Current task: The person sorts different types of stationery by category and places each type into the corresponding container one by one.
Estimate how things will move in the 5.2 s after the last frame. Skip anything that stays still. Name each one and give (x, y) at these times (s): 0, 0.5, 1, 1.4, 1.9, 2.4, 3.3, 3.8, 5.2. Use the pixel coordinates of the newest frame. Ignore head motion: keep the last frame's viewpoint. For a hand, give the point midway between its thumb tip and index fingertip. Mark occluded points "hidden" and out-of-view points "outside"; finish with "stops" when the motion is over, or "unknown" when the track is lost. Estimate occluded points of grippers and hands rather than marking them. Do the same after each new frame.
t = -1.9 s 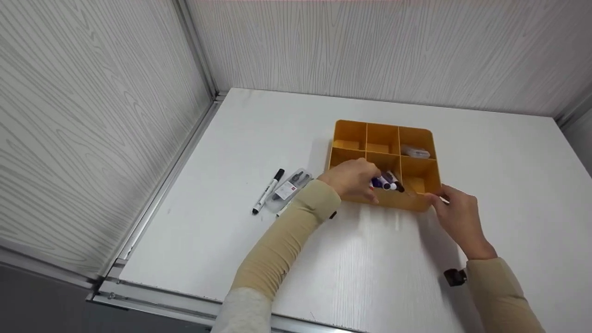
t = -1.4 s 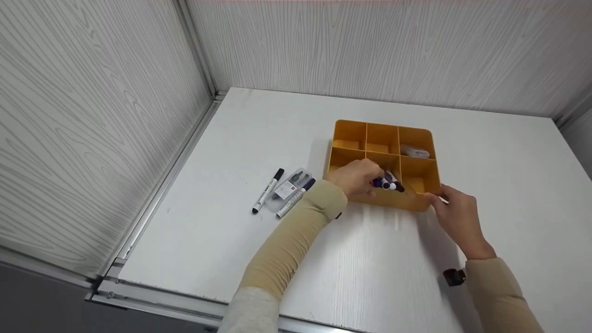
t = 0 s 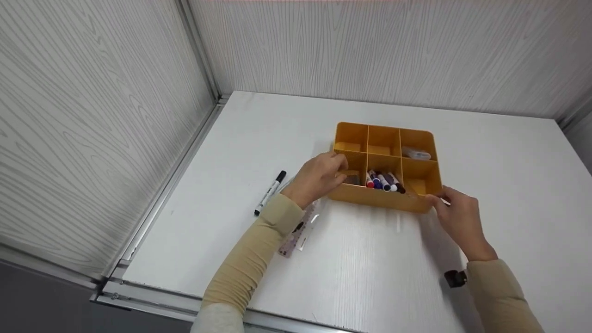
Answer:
clear plastic ruler: (309, 230) (309, 230) (317, 217) (316, 216) (311, 225) (305, 235) (347, 166) (395, 167) hidden
left hand: (341, 168) (321, 190) (311, 213) (308, 213) (310, 213) (311, 208) (341, 173) (386, 174) (432, 183)

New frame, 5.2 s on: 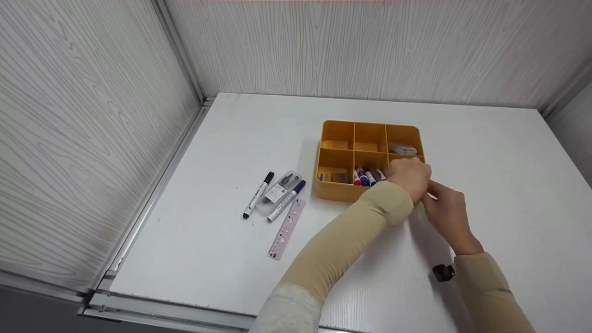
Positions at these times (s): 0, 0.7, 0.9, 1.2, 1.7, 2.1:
left hand: (418, 178) (409, 188) (410, 187) (412, 188) (410, 190) (388, 168)

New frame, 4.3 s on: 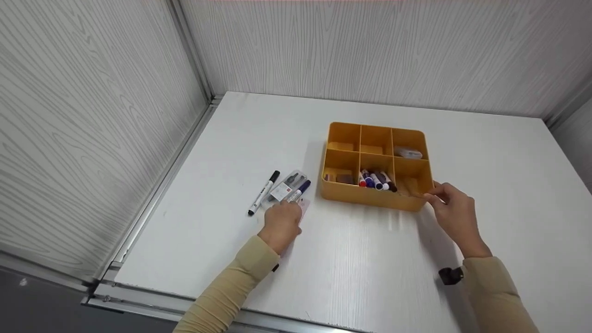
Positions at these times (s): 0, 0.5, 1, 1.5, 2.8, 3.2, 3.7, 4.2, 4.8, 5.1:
pink patterned ruler: (299, 216) (303, 215) (302, 216) (300, 199) (345, 173) (379, 176) (405, 184) (408, 186) (410, 189) (412, 190)
left hand: (293, 222) (292, 218) (295, 219) (297, 199) (349, 165) (381, 172) (399, 178) (413, 189) (409, 191) (377, 168)

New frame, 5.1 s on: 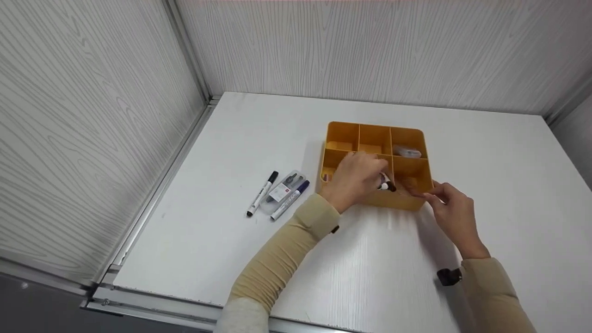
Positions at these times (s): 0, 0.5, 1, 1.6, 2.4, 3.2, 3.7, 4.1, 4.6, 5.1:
white marker with blue cap: (290, 200) (290, 200) (290, 200) (295, 196) (300, 198) (300, 177) (318, 163) (341, 162) (359, 169) (367, 174)
left hand: (376, 168) (316, 155) (292, 175) (282, 198) (287, 205) (292, 185) (305, 168) (325, 168) (341, 169) (354, 174)

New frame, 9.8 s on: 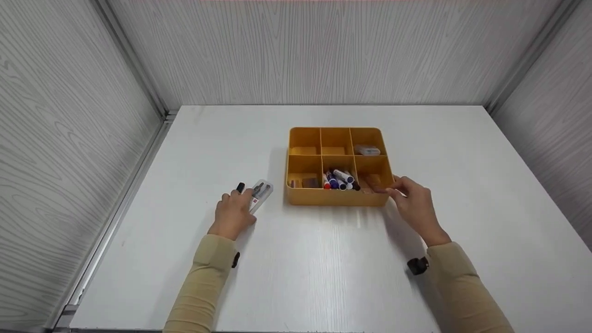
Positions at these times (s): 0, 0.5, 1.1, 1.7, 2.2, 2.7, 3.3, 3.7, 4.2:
clear plastic compass case: (258, 196) (262, 193) (262, 194) (260, 197) (259, 196) (263, 187) (288, 155) (317, 146) (353, 140)
left hand: (249, 199) (247, 199) (246, 196) (247, 198) (247, 198) (252, 191) (277, 157) (305, 148) (341, 142)

